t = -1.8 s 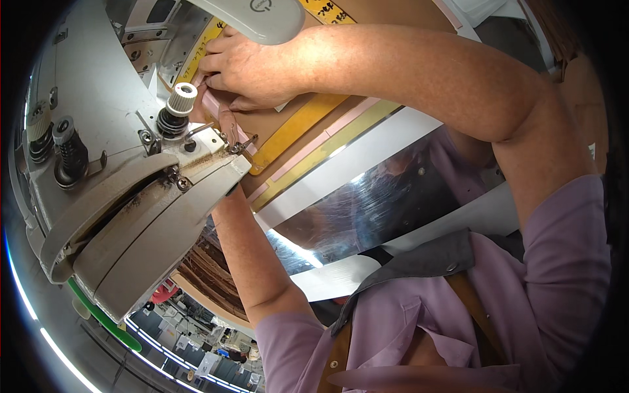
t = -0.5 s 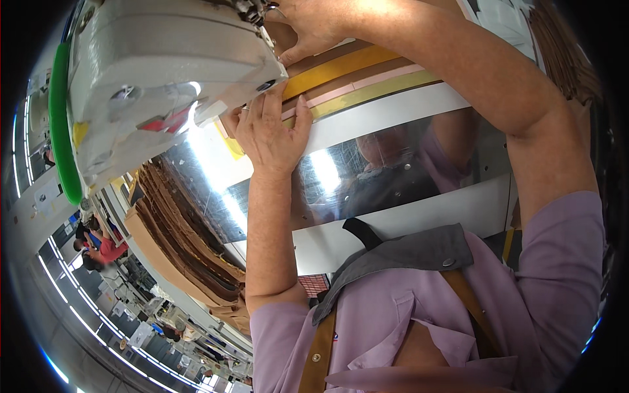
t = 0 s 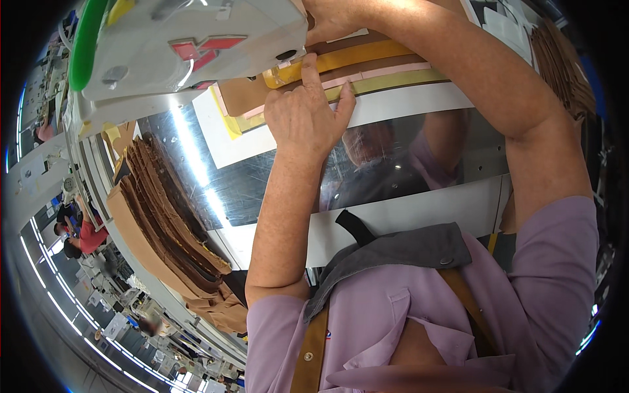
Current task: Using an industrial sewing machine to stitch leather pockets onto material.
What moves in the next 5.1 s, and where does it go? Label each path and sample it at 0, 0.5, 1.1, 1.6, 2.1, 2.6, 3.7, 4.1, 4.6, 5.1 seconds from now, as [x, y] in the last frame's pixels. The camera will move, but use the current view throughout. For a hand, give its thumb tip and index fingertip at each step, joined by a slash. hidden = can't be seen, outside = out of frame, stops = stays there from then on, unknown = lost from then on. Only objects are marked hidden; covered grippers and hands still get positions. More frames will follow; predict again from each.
brown panel with labeled pocket: [339, 25] [348, 22] [353, 19] [349, 23] [341, 24] [343, 21] [347, 32] [352, 50] [354, 74] [356, 89]
yellow sewing template frame: [339, 29] [345, 26] [350, 17] [345, 21] [338, 21] [339, 17] [346, 25] [354, 43] [356, 65] [357, 78]
left hand: [345, 85]/[307, 56] [353, 84]/[314, 52] [346, 87]/[304, 55] [346, 87]/[305, 55] [342, 87]/[299, 53] [345, 83]/[299, 51] [339, 103]/[299, 72] [345, 129]/[307, 94] [348, 158]/[317, 118] [344, 169]/[324, 130]
right hand: [301, 45]/[299, 5] [304, 39]/outside [304, 39]/outside [302, 42]/outside [301, 46]/outside [300, 41]/outside [301, 43]/[287, 2] [303, 46]/[292, 23] [315, 69]/[299, 44] [324, 93]/[308, 60]

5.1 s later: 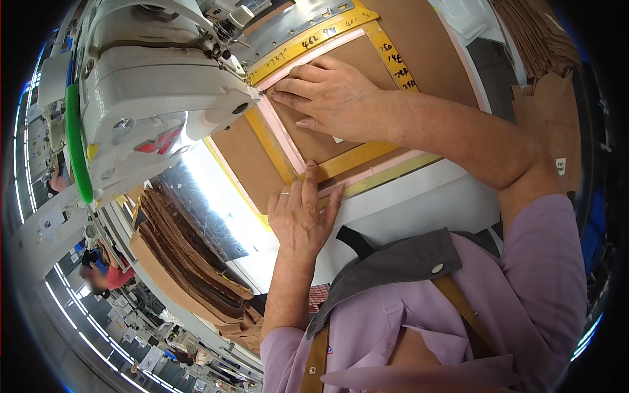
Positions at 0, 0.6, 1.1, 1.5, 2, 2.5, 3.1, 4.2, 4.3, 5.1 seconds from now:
brown panel with labeled pocket: [329, 111] [335, 105] [330, 104] [321, 109] [302, 118] [284, 125] [260, 133] [256, 148] [256, 149] [251, 137]
yellow sewing template frame: [327, 100] [330, 96] [324, 96] [315, 101] [295, 110] [278, 117] [258, 129] [251, 143] [251, 144] [245, 134]
left hand: [335, 189]/[306, 158] [327, 130]/[294, 96] [327, 132]/[296, 96] [317, 132]/[282, 104] [291, 132]/[250, 111] [281, 130]/[246, 106] [287, 135]/[270, 100] [291, 136]/[278, 101] [292, 136]/[277, 101] [286, 127]/[279, 107]
right hand: [300, 122]/[278, 94] [344, 108]/[335, 68] [346, 112]/[335, 66] [343, 115]/[327, 70] [323, 130]/[307, 83] [308, 135]/[294, 89] [300, 140]/[284, 104] [327, 173]/[323, 165] [326, 174]/[323, 165] [317, 164]/[313, 153]

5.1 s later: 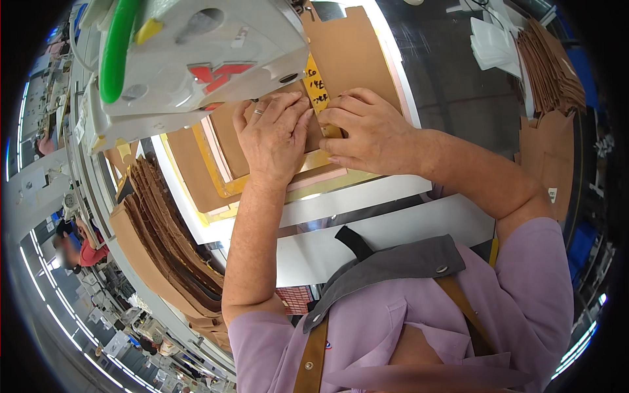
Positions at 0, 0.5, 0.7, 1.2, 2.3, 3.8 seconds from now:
brown panel with labeled pocket: [270, 120] [267, 102] [264, 94] [267, 93] [256, 84] [410, 102]
yellow sewing template frame: [263, 116] [259, 106] [257, 102] [259, 103] [257, 94] [257, 94]
left hand: [306, 117]/[304, 96] [300, 121]/[300, 98] [303, 133]/[302, 108] [303, 115]/[295, 87] [249, 164]/[219, 151] [287, 174]/[280, 181]
right hand: [333, 159]/[332, 147] [327, 137]/[316, 119] [327, 129]/[314, 109] [327, 96]/[317, 74] [328, 70]/[338, 25] [505, 98]/[495, 92]

